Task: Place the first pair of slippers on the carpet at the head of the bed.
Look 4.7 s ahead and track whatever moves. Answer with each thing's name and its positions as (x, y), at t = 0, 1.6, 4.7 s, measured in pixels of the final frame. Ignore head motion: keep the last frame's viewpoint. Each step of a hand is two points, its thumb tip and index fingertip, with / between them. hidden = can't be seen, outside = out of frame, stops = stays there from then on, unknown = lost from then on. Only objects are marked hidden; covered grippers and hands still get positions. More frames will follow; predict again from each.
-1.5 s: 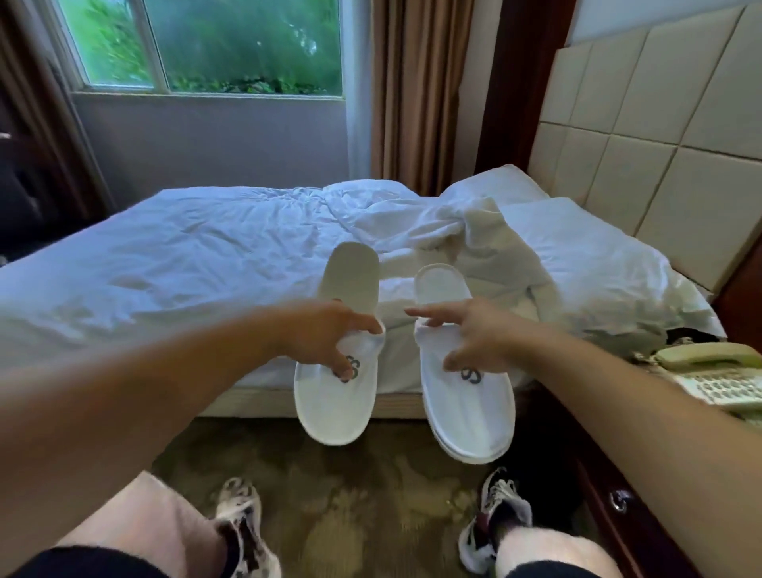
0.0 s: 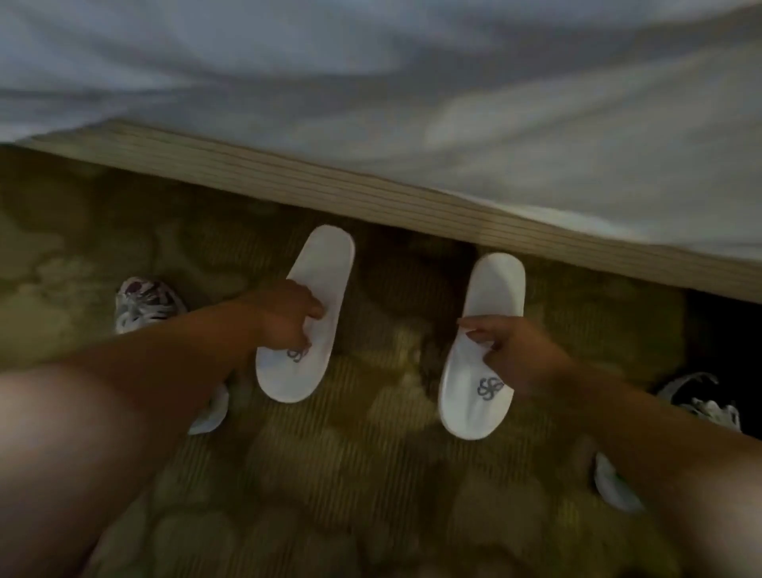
plain white slipper: (310, 313) (316, 314) (342, 317)
plain white slipper: (482, 346) (439, 353) (456, 348)
left hand: (312, 346)/(322, 304) (277, 353)/(297, 357) (386, 378)/(413, 398)
right hand: (497, 359)/(467, 330) (295, 248)/(320, 231) unknown

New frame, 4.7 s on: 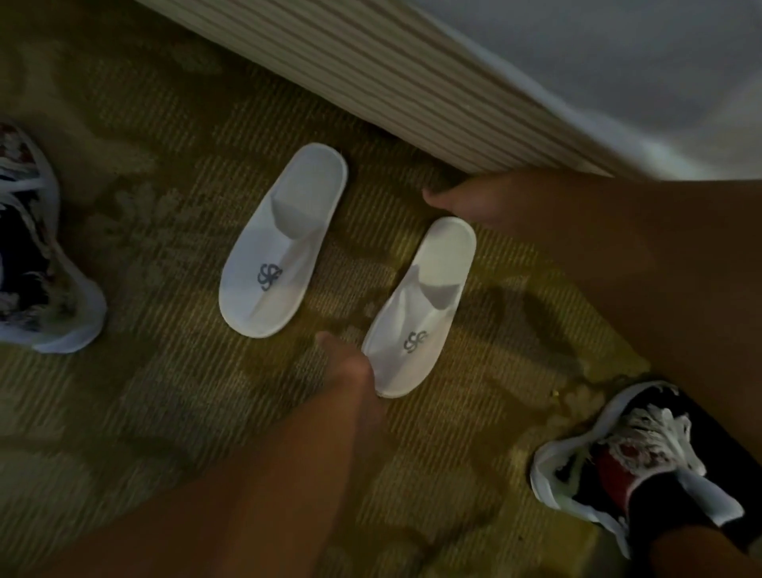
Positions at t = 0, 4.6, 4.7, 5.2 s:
plain white slipper: (421, 306) (342, 269) (342, 269) (349, 271)
left hand: (327, 326)/(356, 355) (181, 278)/(220, 308) (182, 283)/(214, 314) unknown

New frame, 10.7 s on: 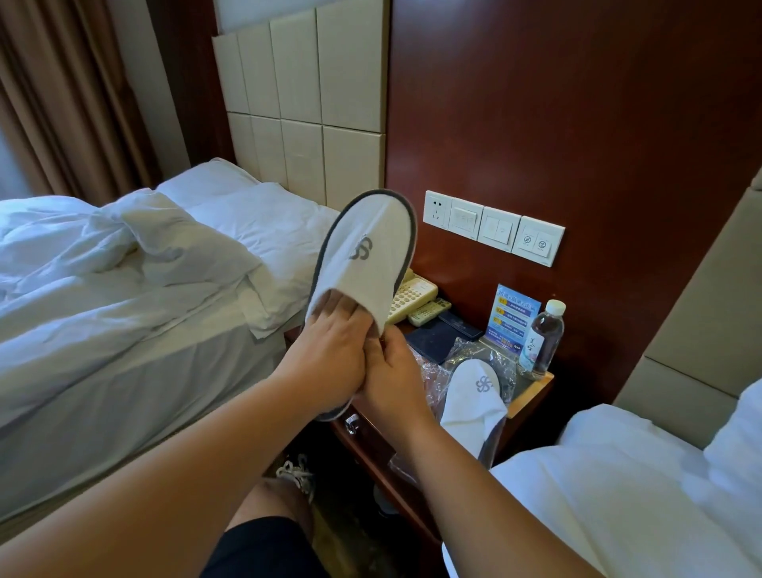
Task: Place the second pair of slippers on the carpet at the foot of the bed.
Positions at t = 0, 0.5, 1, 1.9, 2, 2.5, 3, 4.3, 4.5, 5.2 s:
white slipper with dark trim: (357, 292) (331, 291) (326, 298) (333, 362) (335, 364) (316, 349) (143, 330) outside outside outside
white slipper with dark trim: (472, 415) (472, 415) (472, 415) (468, 422) (474, 420) (470, 348) (232, 316) outside outside outside
left hand: (357, 341)/(359, 335) (341, 319)/(345, 334) (327, 312)/(322, 321) (329, 362)/(331, 380) (330, 359)/(332, 379) (321, 336)/(313, 349) (259, 344)/(212, 313) outside outside outside
right hand: (366, 334)/(353, 331) (317, 354)/(346, 313) (331, 350)/(348, 319) (490, 417)/(505, 403) (493, 409)/(502, 404) (487, 325)/(485, 338) (282, 286)/(282, 286) outside outside outside

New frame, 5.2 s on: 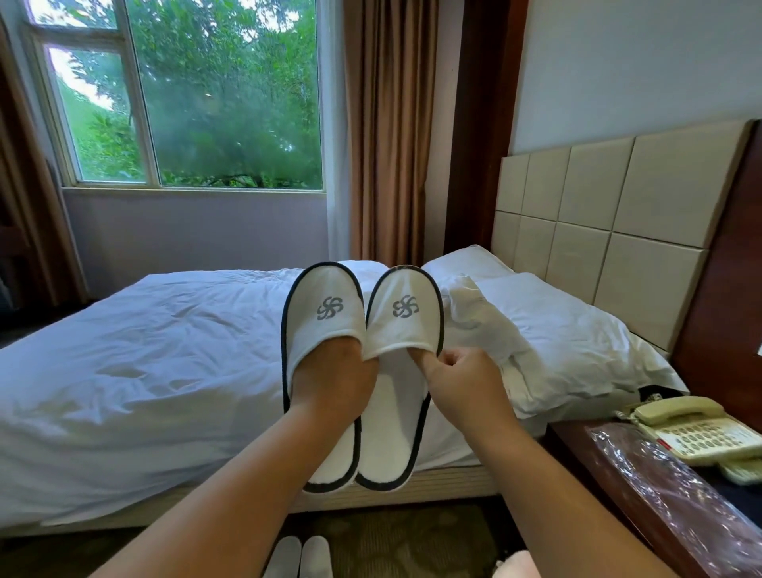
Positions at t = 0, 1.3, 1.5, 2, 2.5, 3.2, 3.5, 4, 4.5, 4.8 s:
white slipper with dark trim: (324, 369) (360, 384) (385, 378) (409, 407) (408, 403) (402, 407) (385, 411) (354, 385) (331, 353) (319, 331)
white slipper with dark trim: (399, 373) (437, 376) (452, 361) (422, 320) (417, 314) (409, 316) (390, 316) (351, 293) (331, 253) (313, 251)
left hand: (373, 340)/(340, 302) (400, 380)/(396, 391) (403, 397)/(419, 395) (308, 296)/(324, 320) (285, 288)/(316, 339) (272, 293)/(311, 346) (251, 301)/(288, 356) (225, 290)/(246, 308) (179, 232)/(204, 249) (169, 235)/(191, 252)
right hand: (413, 342)/(443, 379) (386, 380)/(394, 351) (410, 370)/(416, 379) (408, 350)/(390, 333) (407, 339)/(395, 340) (398, 357)/(406, 362) (380, 364)/(393, 365) (362, 333)/(342, 325) (325, 295)/(308, 281) (323, 286)/(307, 279)

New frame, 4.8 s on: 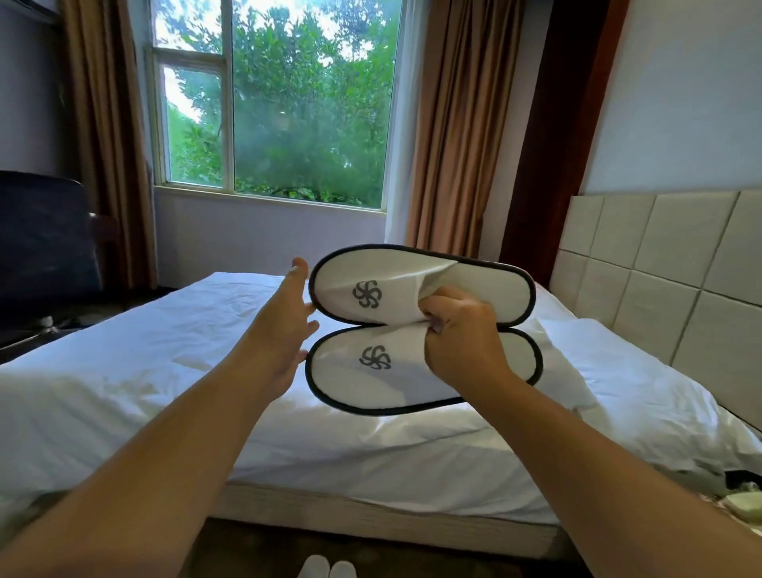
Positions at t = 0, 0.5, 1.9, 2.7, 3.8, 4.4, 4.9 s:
white slipper with dark trim: (419, 367) (382, 283) outside outside outside outside outside
white slipper with dark trim: (421, 287) (381, 237) outside outside outside outside outside
left hand: (299, 258)/(303, 273) (300, 221)/(309, 247) outside outside outside outside outside
right hand: (427, 322)/(412, 313) (389, 264)/(376, 262) outside outside outside outside outside

